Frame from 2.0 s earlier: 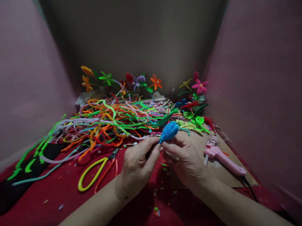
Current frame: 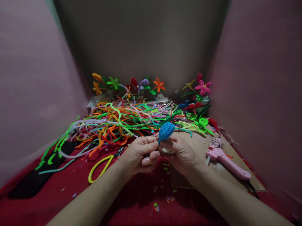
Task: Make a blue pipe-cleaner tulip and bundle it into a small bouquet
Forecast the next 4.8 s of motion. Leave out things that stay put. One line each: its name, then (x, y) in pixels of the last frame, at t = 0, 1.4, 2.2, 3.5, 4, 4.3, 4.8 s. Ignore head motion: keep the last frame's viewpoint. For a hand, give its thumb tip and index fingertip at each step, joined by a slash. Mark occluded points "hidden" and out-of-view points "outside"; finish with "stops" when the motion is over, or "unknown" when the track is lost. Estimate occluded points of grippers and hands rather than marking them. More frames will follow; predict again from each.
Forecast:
left hand: (161, 144)/(160, 150) (163, 145)/(164, 150) (163, 145)/(166, 146) (161, 143)/(162, 148) (162, 146)/(164, 148) (161, 141)/(160, 147) (159, 144)/(161, 150)
right hand: (161, 143)/(160, 142) (163, 143)/(162, 140) (164, 141)/(164, 141) (163, 141)/(158, 140) (163, 139)/(162, 139) stops

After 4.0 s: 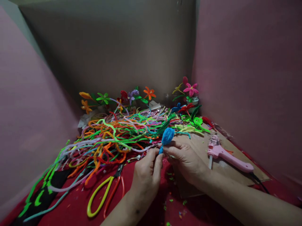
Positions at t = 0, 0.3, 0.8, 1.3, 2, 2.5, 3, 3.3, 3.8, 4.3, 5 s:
blue pipe-cleaner tulip: (167, 137) (165, 136) (165, 138) (164, 138) (168, 139) (170, 140) (165, 126) (159, 126) (164, 131) stops
left hand: (163, 156)/(166, 157) (161, 152)/(161, 157) (160, 156)/(163, 161) (162, 156)/(164, 164) (163, 158)/(166, 157) (163, 155)/(167, 163) (161, 142)/(162, 151) (156, 142)/(158, 149) (163, 148)/(164, 150) (160, 147)/(160, 154) (159, 147)/(162, 153)
right hand: (163, 149)/(162, 149) (165, 147)/(162, 152) (164, 149)/(158, 148) (162, 152)/(159, 152) (163, 151)/(159, 148) (163, 152)/(160, 150) (158, 138)/(153, 136) (156, 137)/(154, 142) (162, 140)/(159, 143) (160, 143)/(158, 150) (160, 144)/(158, 147)

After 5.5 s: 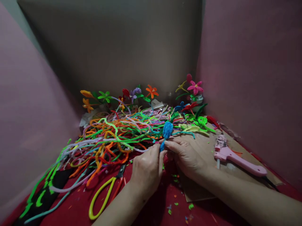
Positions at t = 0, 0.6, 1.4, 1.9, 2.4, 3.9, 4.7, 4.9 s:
left hand: (164, 152)/(164, 149) (163, 151)/(167, 152) (162, 154)/(165, 154) (165, 149)/(167, 155) (167, 153)/(168, 151) (164, 150)/(167, 155) stops
right hand: (165, 144)/(165, 148) (165, 144)/(164, 149) (165, 142)/(160, 143) (165, 145)/(162, 149) (166, 142)/(163, 147) (164, 145)/(157, 145) (165, 144)/(165, 156) (164, 143)/(160, 147)

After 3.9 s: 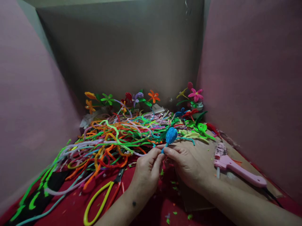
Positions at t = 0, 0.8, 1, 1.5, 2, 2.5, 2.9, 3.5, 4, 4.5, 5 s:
right hand: (165, 150)/(159, 150) (166, 150)/(165, 161) (166, 149)/(161, 153) (165, 149)/(161, 151) (166, 149)/(159, 148) (166, 149)/(162, 151) (165, 150)/(159, 150) (166, 151)/(167, 160) (166, 150)/(160, 149) (166, 151)/(163, 155) (165, 150)/(161, 148)

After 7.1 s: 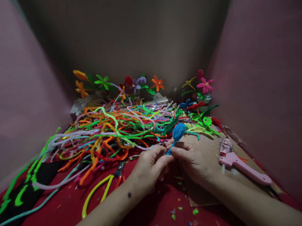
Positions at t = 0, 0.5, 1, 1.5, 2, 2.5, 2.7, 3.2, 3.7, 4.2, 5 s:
blue pipe-cleaner tulip: (178, 132) (176, 134) (182, 137) (180, 137) (188, 139) (182, 137) (185, 136) (180, 135) stops
left hand: (171, 155)/(173, 161) (169, 156)/(170, 165) (171, 160)/(174, 170) (166, 159)/(170, 163) (171, 159)/(174, 167) (169, 159)/(172, 167) (171, 159)/(172, 172) (168, 163)/(171, 162) (171, 157)/(170, 170) (169, 157)/(171, 167) (170, 157)/(170, 162)
right hand: (171, 149)/(166, 147) (171, 154)/(168, 152) (172, 156)/(167, 150) (171, 155)/(166, 147) (173, 157)/(170, 149) (170, 156)/(163, 148) (174, 157)/(167, 149) (172, 151)/(164, 148) (172, 155)/(166, 152) (173, 156)/(169, 157) (172, 151)/(165, 147)

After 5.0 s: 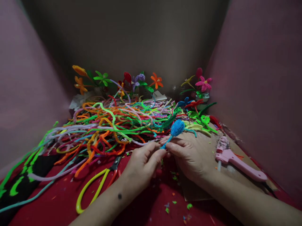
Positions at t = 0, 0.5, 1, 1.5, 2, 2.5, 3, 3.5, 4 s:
left hand: (165, 151)/(165, 157) (162, 150)/(165, 157) (165, 150)/(165, 160) (165, 148)/(168, 159) (168, 151)/(167, 161) (167, 153)/(168, 162) (168, 152)/(168, 161) (171, 148)/(168, 144) (168, 149)/(168, 146)
right hand: (167, 145)/(161, 141) (164, 149)/(158, 141) (167, 149)/(163, 144) (168, 145)/(162, 144) (167, 144)/(166, 147) (170, 141)/(166, 145) (171, 139)/(169, 147) (173, 138)/(173, 148) (174, 138)/(171, 145)

